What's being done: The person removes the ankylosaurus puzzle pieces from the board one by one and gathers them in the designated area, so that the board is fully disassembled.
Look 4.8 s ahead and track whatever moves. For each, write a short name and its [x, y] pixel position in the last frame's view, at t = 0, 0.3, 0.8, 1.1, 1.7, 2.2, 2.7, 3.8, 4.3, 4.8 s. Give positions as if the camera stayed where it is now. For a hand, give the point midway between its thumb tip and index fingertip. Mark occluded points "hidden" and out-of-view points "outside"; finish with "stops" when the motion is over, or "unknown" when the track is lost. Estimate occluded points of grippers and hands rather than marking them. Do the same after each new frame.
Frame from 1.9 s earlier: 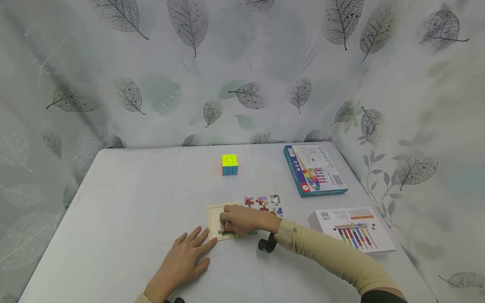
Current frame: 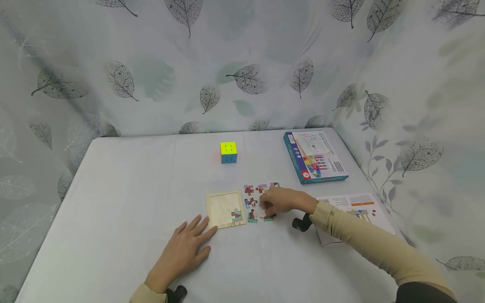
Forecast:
green jigsaw corner piece: [236, 215] [236, 215] [236, 215] [236, 215] [235, 217] [235, 216] [235, 215] [275, 205] [283, 215] [283, 216]
right hand: [268, 214] [267, 213] [256, 208] [242, 206] [236, 217] [238, 219] [236, 217] [275, 203] [283, 212] [280, 211]

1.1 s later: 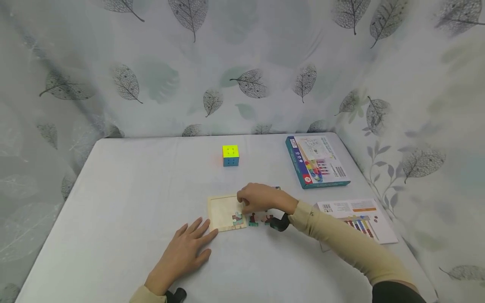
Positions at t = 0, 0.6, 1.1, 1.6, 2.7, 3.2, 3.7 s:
green jigsaw corner piece: [238, 219] [236, 220] [235, 220] [236, 218] [276, 209] [284, 219] [284, 220]
right hand: [243, 209] [237, 220] [239, 223] [237, 221] [276, 207] [284, 216] [281, 215]

